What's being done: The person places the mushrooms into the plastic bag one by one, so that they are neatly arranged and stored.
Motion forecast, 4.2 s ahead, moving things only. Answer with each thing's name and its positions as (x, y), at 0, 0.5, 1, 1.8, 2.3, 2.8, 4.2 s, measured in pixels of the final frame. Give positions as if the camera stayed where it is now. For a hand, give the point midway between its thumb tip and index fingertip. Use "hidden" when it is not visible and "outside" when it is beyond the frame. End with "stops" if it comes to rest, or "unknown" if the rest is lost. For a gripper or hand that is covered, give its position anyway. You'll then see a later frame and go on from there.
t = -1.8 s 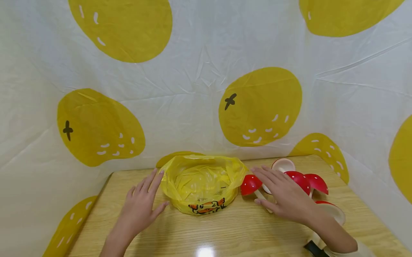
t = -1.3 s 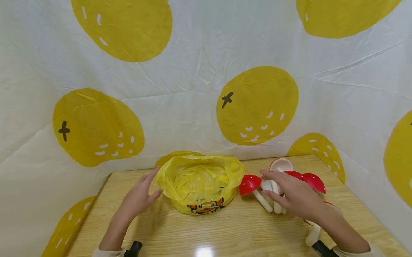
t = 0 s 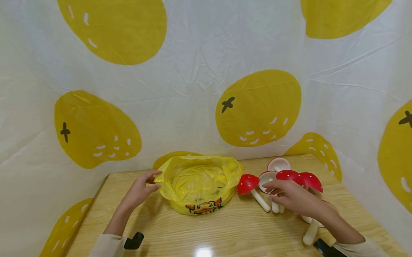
red-capped toy mushroom: (249, 186) (249, 186) (249, 186) (248, 183) (250, 180) (249, 172) (223, 157)
right hand: (268, 195) (262, 199) (260, 202) (257, 196) (259, 191) (258, 184) (228, 169)

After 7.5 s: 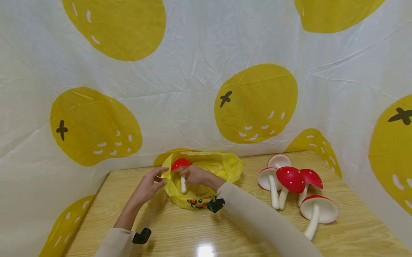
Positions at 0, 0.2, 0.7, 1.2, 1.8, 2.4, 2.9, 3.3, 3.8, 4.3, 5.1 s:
right hand: (186, 181) (187, 179) (188, 181) (189, 182) (193, 178) (210, 174) (229, 178) (248, 181) (265, 185) (281, 191) (305, 206)

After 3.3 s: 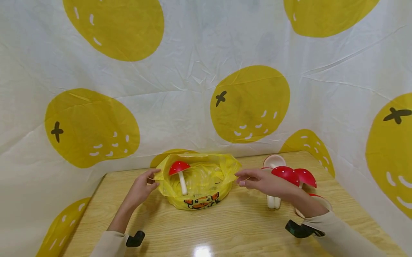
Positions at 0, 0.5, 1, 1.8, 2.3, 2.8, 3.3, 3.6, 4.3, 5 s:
red-capped toy mushroom: (314, 206) (314, 206) (314, 206) (314, 206) (310, 208) (312, 209) (317, 203) (315, 186) (292, 161) (267, 155)
right hand: (243, 180) (261, 184) (276, 189) (299, 204) (311, 211) (315, 219) (325, 211) (325, 196) (300, 172) (272, 166)

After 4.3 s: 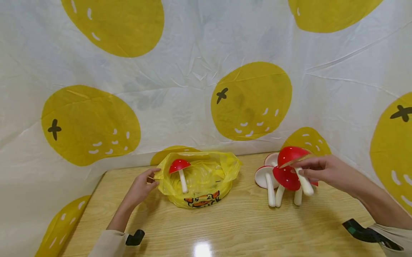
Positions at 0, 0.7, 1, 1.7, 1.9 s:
red-capped toy mushroom: (295, 159) (269, 153) (257, 154) (226, 155) (218, 157)
right hand: (302, 171) (274, 165) (263, 164) (231, 165) (222, 167)

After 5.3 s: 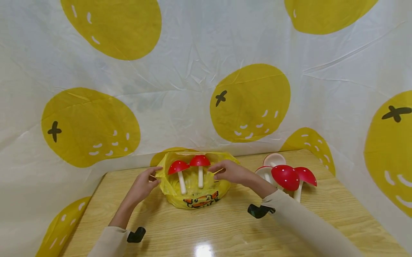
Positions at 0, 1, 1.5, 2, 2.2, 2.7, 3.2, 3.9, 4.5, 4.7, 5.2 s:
red-capped toy mushroom: (285, 179) (285, 179) (285, 179) (285, 179) (285, 179) (285, 179) (284, 176) (279, 161) (250, 161) (239, 162) (224, 162)
right hand: (215, 175) (248, 180) (264, 183) (276, 194) (281, 200) (285, 204) (286, 198) (281, 180) (257, 177) (246, 177) (227, 176)

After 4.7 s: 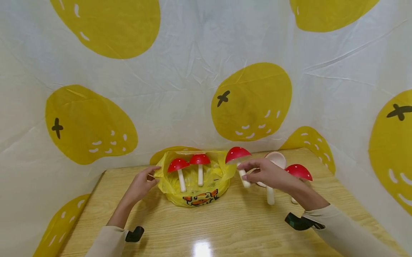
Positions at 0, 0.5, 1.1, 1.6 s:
red-capped toy mushroom: (239, 157) (224, 158) (218, 158) (218, 157)
right hand: (245, 174) (227, 173) (217, 170) (217, 169)

